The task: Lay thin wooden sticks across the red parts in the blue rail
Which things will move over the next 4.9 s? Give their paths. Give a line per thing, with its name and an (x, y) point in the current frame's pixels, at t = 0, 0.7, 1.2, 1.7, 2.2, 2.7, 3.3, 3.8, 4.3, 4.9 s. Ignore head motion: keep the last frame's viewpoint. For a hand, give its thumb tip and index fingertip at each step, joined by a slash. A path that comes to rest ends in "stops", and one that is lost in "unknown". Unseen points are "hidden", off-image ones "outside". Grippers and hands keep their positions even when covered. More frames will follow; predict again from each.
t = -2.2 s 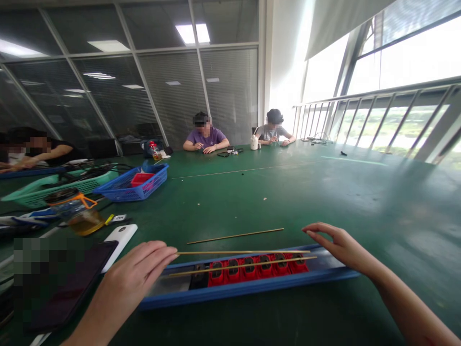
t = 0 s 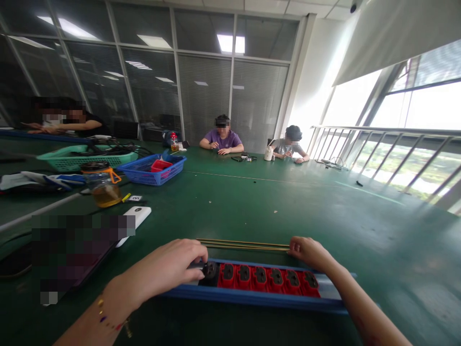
thin wooden stick: (243, 242) (241, 242) (256, 239) (258, 261) (253, 266) (256, 258) (245, 238) (251, 237) stops
thin wooden stick: (243, 245) (242, 244) (257, 240) (262, 263) (256, 268) (256, 270) (256, 270) (257, 266) (289, 244) (251, 239)
thin wooden stick: (245, 248) (242, 246) (257, 241) (261, 266) (256, 270) stops
left hand: (203, 275)/(204, 270) (201, 258)/(206, 254) (220, 250)/(227, 232) (220, 259)/(217, 263) (213, 262)/(205, 269) (209, 245)/(204, 249) (209, 229)/(203, 233) (217, 233)/(212, 234) (218, 230)/(211, 234) (217, 236)/(211, 234)
right hand: (291, 250)/(293, 251) (286, 249)/(279, 246) (302, 246)/(298, 252) (319, 277)/(309, 263) (317, 275)/(307, 269) (320, 271)/(308, 264) (327, 269)/(330, 283) (325, 265)/(323, 273) (347, 244)/(346, 256) (294, 244)/(292, 244)

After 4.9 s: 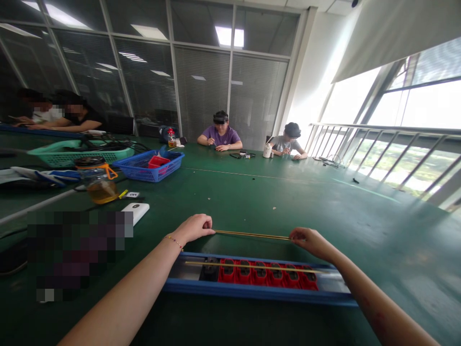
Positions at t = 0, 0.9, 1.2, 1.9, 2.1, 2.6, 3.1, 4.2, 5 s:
thin wooden stick: (249, 234) (250, 233) (250, 233) (247, 233) (249, 232) (250, 236) (267, 249) (259, 262) (256, 263)
thin wooden stick: (251, 235) (250, 235) (250, 235) (247, 235) (249, 234) (249, 236) (264, 250) (255, 265) (251, 266)
thin wooden stick: (254, 267) (256, 262) (289, 240) (249, 237) (249, 235) (249, 237) (266, 253) (258, 267) (256, 269)
left hand: (217, 232)/(210, 231) (216, 231)/(210, 231) (217, 228)/(211, 231) (215, 234)/(213, 231) (215, 232)/(217, 231) (213, 235)/(215, 235) (224, 244)/(223, 243) (220, 256)/(215, 254) (217, 259)/(213, 264)
right hand: (292, 240)/(290, 239) (324, 259)/(335, 276) (347, 251)/(359, 267) (286, 238)/(289, 238) (290, 238)/(283, 233) (293, 244)/(289, 243) (317, 261)/(307, 252) (311, 266)/(309, 264) (312, 268)/(307, 266)

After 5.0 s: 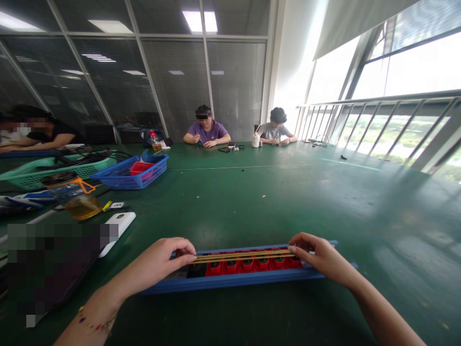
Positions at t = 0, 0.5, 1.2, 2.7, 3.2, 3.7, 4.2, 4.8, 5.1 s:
thin wooden stick: (239, 253) (223, 241) (232, 218) (238, 223) stops
thin wooden stick: (239, 256) (238, 225) stops
thin wooden stick: (239, 259) (234, 259) (234, 259) (234, 259) (234, 259) (279, 234) (256, 225) (240, 227) (237, 225)
left hand: (196, 256)/(194, 261) (161, 238)/(162, 234) (194, 220)/(192, 222) (206, 227)/(204, 227) (206, 226)/(204, 227) (205, 225)/(204, 227) (208, 226)/(204, 228) (205, 228)/(204, 226) (203, 227)/(207, 226)
right hand: (292, 248)/(290, 247) (294, 250)/(291, 249) (301, 249)/(302, 256) (286, 221)/(282, 218) (297, 253)/(306, 262) (339, 214)/(339, 223) (301, 219)/(306, 227) (280, 224)/(278, 218) (281, 222)/(271, 220)

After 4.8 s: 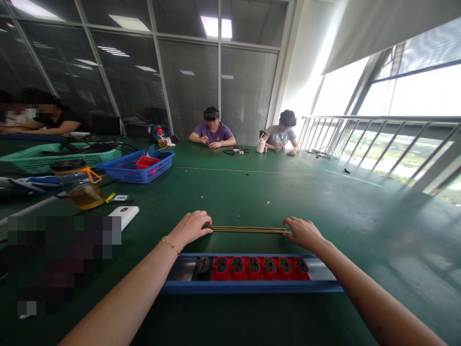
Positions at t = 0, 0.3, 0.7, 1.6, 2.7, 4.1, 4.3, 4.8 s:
thin wooden stick: (245, 227) (243, 227) (245, 233) (252, 256) (252, 257) (218, 231) (220, 221) (240, 221)
thin wooden stick: (245, 230) (243, 229) (245, 233) (251, 259) (250, 261) (243, 262) stops
thin wooden stick: (246, 232) (243, 230) (245, 234) (252, 262) (252, 264) (248, 266) stops
left hand: (212, 230)/(211, 227) (210, 228)/(213, 227) (205, 233)/(209, 235) (210, 254)/(211, 248) (207, 257)/(207, 255) (161, 226)/(161, 218) (171, 218)/(168, 216) (196, 222)/(199, 225)
right hand: (287, 233)/(284, 227) (288, 230)/(278, 228) (289, 236)/(284, 235) (303, 256)/(301, 260) (305, 256)/(301, 256) (304, 254)/(302, 260) (305, 256)/(302, 260) (309, 261)/(313, 269)

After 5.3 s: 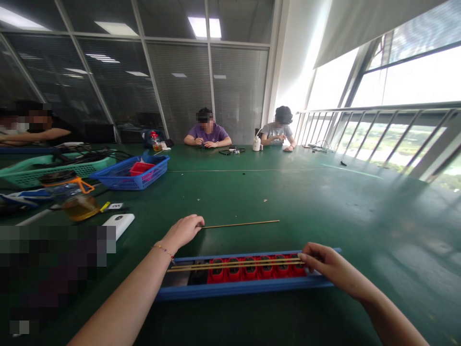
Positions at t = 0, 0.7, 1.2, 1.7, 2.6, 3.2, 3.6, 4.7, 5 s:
thin wooden stick: (236, 263) (285, 233) (264, 228) (242, 228) (238, 226) (238, 226) (238, 226) (238, 226) (242, 226)
thin wooden stick: (236, 267) (236, 267) (236, 267) (236, 267) (236, 267) (249, 265) (234, 255) (242, 229) (241, 228)
left hand: (200, 227)/(203, 228) (202, 228)/(204, 228) (205, 226)/(203, 229) (208, 230)/(203, 230) (203, 268)/(201, 261) (199, 264)/(196, 269) (176, 247)/(176, 252) (201, 233)/(204, 237) (207, 231)/(209, 229)
right hand: (302, 256)/(306, 265) (338, 230)/(340, 244) (310, 230)/(308, 228) (286, 228)/(281, 224) (282, 236)/(277, 231) (281, 239)/(276, 225) (281, 238)/(276, 227) (287, 235)/(278, 220) (283, 236)/(278, 218)

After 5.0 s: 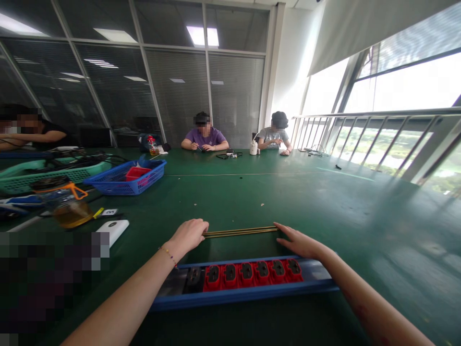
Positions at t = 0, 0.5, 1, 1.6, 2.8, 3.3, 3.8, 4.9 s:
thin wooden stick: (238, 229) (235, 233) (240, 222) (245, 261) (239, 265) (234, 261) (209, 247) (236, 226)
thin wooden stick: (238, 232) (235, 234) (240, 223) (245, 263) (239, 268) (233, 269) stops
thin wooden stick: (238, 234) (235, 234) (240, 224) (245, 265) (239, 271) (231, 273) stops
left hand: (203, 237)/(205, 235) (192, 237)/(200, 237) (200, 224)/(202, 224) (197, 260)/(198, 260) (190, 264)/(186, 274) (181, 267)/(179, 269) (137, 243)/(140, 235) (198, 230)/(199, 232)
right hand: (279, 240)/(274, 223) (277, 230)/(268, 229) (285, 229)/(284, 230) (295, 252)/(297, 255) (290, 257)/(290, 259) (290, 259)/(290, 261) (291, 259)/(290, 262) (297, 260)/(302, 267)

